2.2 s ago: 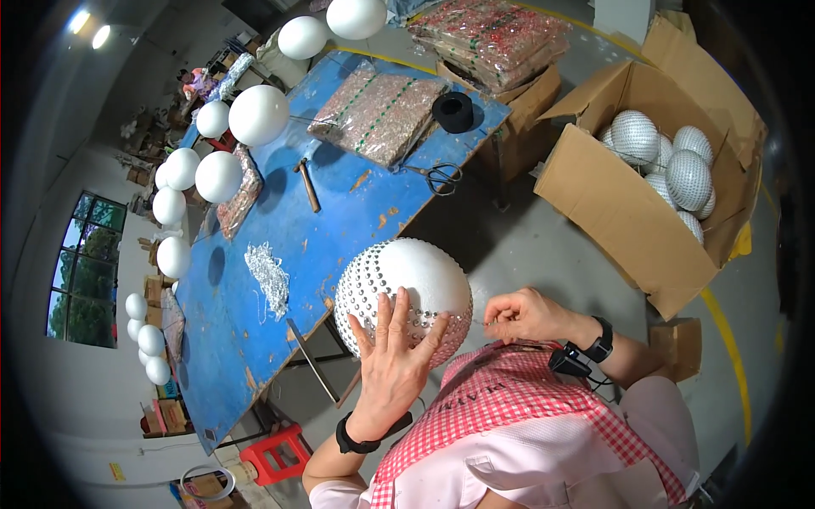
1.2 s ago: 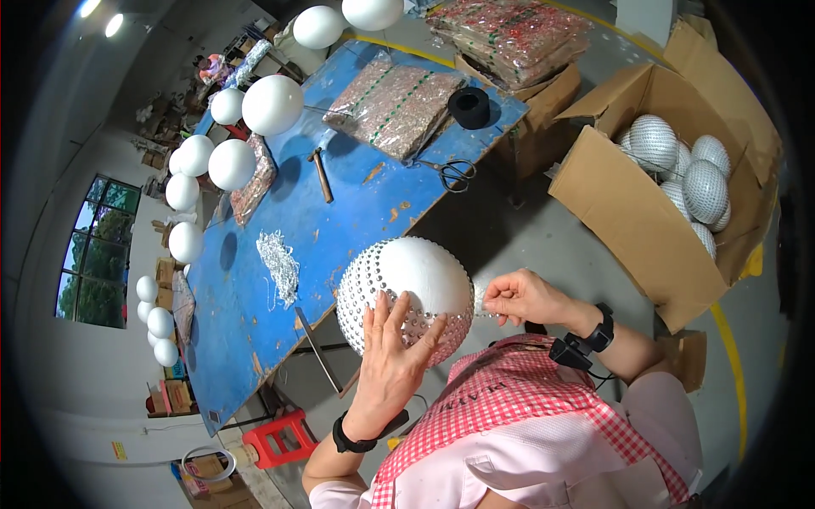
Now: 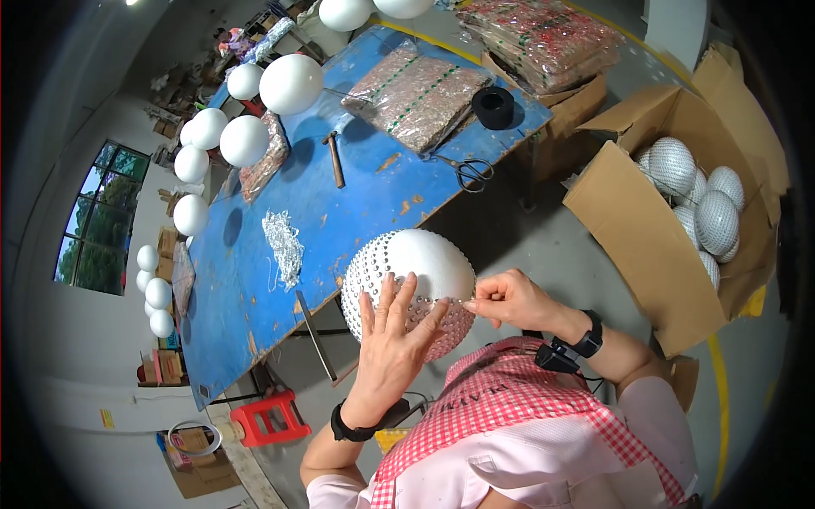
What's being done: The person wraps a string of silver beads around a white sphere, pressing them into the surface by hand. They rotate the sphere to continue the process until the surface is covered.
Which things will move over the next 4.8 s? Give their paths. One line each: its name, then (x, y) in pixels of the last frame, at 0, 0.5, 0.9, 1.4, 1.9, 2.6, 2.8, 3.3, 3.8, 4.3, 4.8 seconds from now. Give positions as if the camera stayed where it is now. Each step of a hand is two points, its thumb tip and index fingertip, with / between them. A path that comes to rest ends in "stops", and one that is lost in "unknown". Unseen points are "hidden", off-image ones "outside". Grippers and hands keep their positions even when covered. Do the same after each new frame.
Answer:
white foam sphere with silver beads: (409, 295) (405, 293) (405, 289) (404, 286) (405, 282) (414, 285) (417, 284) (423, 281) (429, 280) stops
string of silver beads: (458, 302) (459, 291) (465, 286) (454, 282) (462, 270) (475, 274) (472, 281) (472, 286) stops
left hand: (433, 334)/(444, 298) (403, 324)/(425, 289) (414, 314)/(433, 282) (419, 303)/(430, 273) (417, 286)/(433, 258) (434, 286)/(450, 264) (440, 292)/(451, 266) (438, 300)/(457, 273) (450, 302)/(463, 276) (447, 301)/(464, 275) (454, 321)/(469, 284)
right hand: (466, 305)/(485, 316) (472, 293)/(485, 295) (479, 290)/(487, 296) (464, 280)/(479, 290) (472, 272)/(483, 281) (483, 276)/(488, 292) (481, 283)/(485, 290) (479, 288)/(485, 298) (488, 291)/(497, 302) (479, 289)/(489, 295) (482, 289)/(488, 291)

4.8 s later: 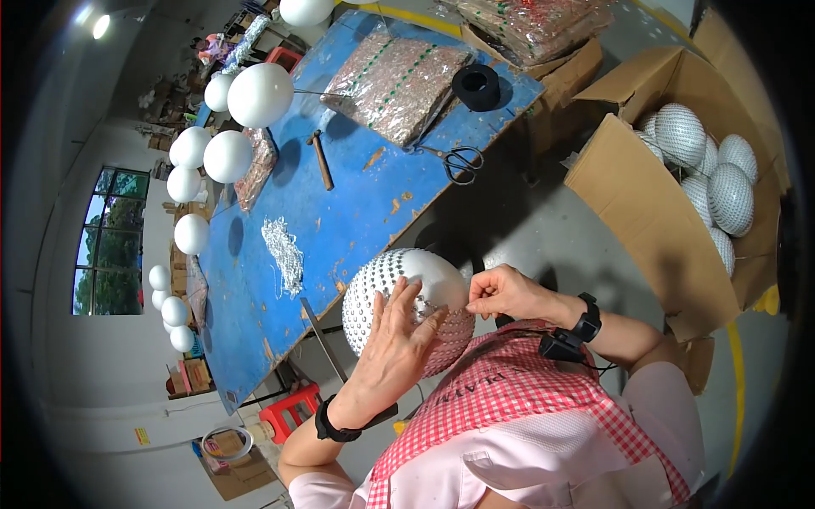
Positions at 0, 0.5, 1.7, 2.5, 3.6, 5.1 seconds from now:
white foam sphere with silver beads: (409, 313) (408, 319) (411, 326) (409, 334) (401, 337) (392, 345)
string of silver beads: (461, 308) (460, 318) (471, 337) (472, 326) (470, 339) (465, 346)
left hand: (438, 347)/(449, 311) (427, 351)/(452, 319) (444, 354)/(462, 329) (445, 352)/(457, 328) (453, 367)/(454, 343) (443, 375)/(442, 351)
right hand: (467, 310)/(474, 310) (469, 320)/(472, 314) (478, 339)/(484, 332) (478, 327)/(488, 339) (478, 345)/(481, 334) (469, 346)/(478, 346)

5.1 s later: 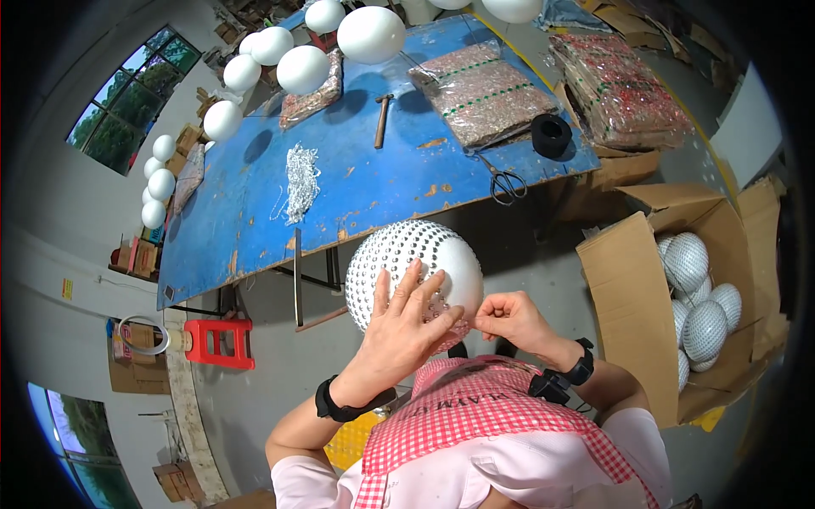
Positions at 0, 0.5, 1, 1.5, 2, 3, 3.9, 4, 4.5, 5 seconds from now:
string of silver beads: (469, 322) (466, 317) (459, 309) (453, 304) (456, 306) (458, 303) (461, 305) stops
left hand: (442, 336)/(459, 310) (432, 329)/(450, 303) (421, 315)/(448, 296) (415, 314)/(445, 297) (419, 317)/(449, 300) (427, 319)/(452, 300) (428, 328)/(452, 300) (429, 326)/(448, 300) (441, 328)/(457, 302) (438, 330)/(457, 304)
right hand: (473, 322)/(479, 327) (474, 320)/(475, 319) (482, 319)/(470, 306) (468, 315)/(462, 301) (477, 312)/(462, 305) (466, 306)/(467, 302) (471, 307)/(475, 305) (475, 311)/(479, 305) (473, 314)/(474, 300) (468, 307)/(474, 309)

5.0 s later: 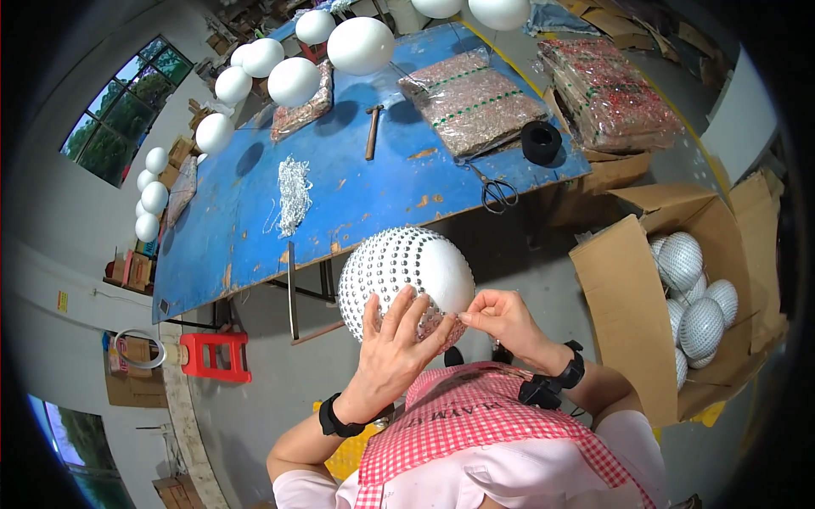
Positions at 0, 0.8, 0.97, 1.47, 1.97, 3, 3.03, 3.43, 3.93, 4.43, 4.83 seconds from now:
white foam sphere with silver beads: (406, 293) (405, 288) (404, 286) (402, 285) (398, 283) (409, 272) stops
string of silver beads: (457, 318) (464, 302) (460, 302) (455, 300) (455, 288) (451, 293) (452, 292) (453, 289) (465, 293) (474, 289) (476, 295)
left hand: (432, 342)/(450, 316) (426, 334)/(447, 306) (423, 331)/(446, 305) (416, 323)/(445, 299) (403, 318)/(439, 296) (407, 324)/(449, 287) (407, 324)/(449, 287) (410, 325)/(450, 288) (435, 324)/(444, 287) (428, 321)/(447, 290) (429, 326)/(446, 293)
right hand: (462, 318)/(468, 320) (473, 302)/(479, 303) (468, 300)/(476, 303) (463, 302)/(470, 300) (468, 284)/(475, 291) (461, 296)/(465, 287) (459, 296)/(463, 285) (460, 287)/(469, 294) (474, 296)/(479, 290) (485, 283)/(490, 284) (489, 305)/(491, 298)

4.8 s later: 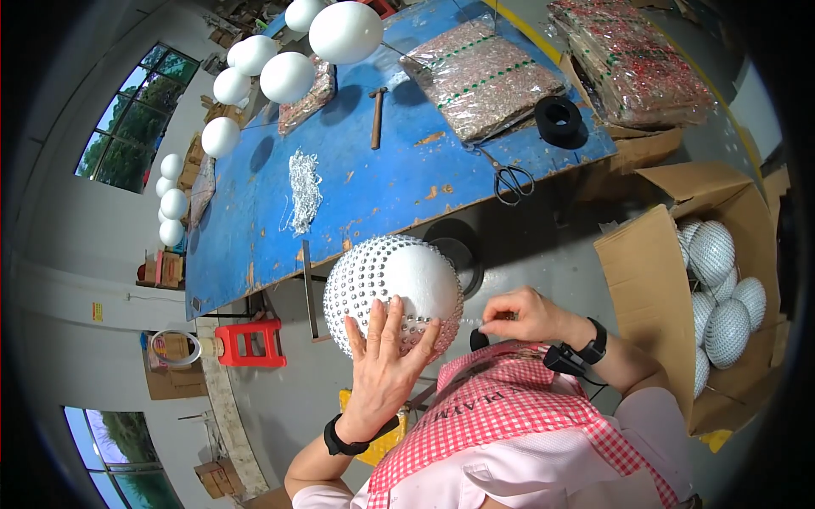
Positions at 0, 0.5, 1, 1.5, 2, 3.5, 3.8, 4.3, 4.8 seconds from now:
white foam sphere with silver beads: (393, 302) (395, 300) (397, 298) (397, 296) (400, 294) (413, 303) stops
string of silver beads: (472, 321) (476, 323) (470, 314) (463, 304) (452, 298) (467, 315) stops
left hand: (422, 353)/(436, 324) (418, 350)/(436, 321) (423, 349)/(440, 321) (402, 344)/(430, 314) (402, 326)/(424, 291) (432, 333)/(460, 311) (428, 334)/(460, 313) (442, 336)/(461, 314) (430, 339)/(453, 320)
right hand: (485, 333)/(489, 324) (488, 330)/(491, 317) (479, 318)/(480, 308) (474, 307)/(484, 304) (464, 302)/(474, 302) (470, 319)/(475, 322) (470, 316)/(474, 327) (479, 321)/(478, 314) (468, 320)/(472, 327)

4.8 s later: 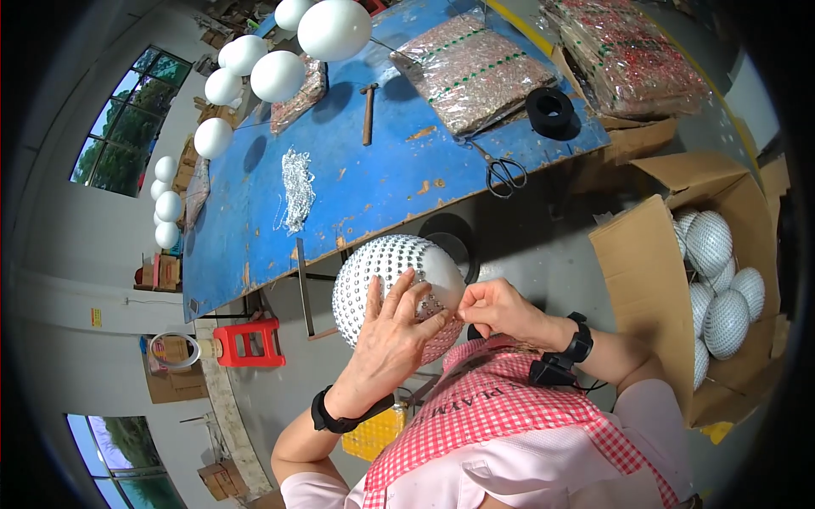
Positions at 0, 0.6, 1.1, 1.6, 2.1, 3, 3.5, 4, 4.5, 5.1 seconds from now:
string of silver beads: (455, 313) (461, 325) (465, 329) (465, 328) (463, 323) (461, 325) (463, 325) (461, 323) stops
left hand: (421, 335)/(444, 315) (436, 348)/(449, 316) (437, 349)/(450, 326) (435, 346)/(452, 320) (442, 344)/(449, 318) (439, 346)/(444, 327) (441, 345)/(449, 325) (443, 346)/(443, 318) (440, 348)/(443, 324) (434, 357)/(442, 327)
right hand: (460, 315)/(464, 322) (468, 326)/(469, 320) (471, 331)/(477, 338) (473, 331)/(470, 324) (471, 330)/(470, 322) (468, 323)/(466, 326) (472, 329)/(477, 326) (469, 326)/(469, 328) (465, 321)/(472, 323) (462, 326)/(470, 324)

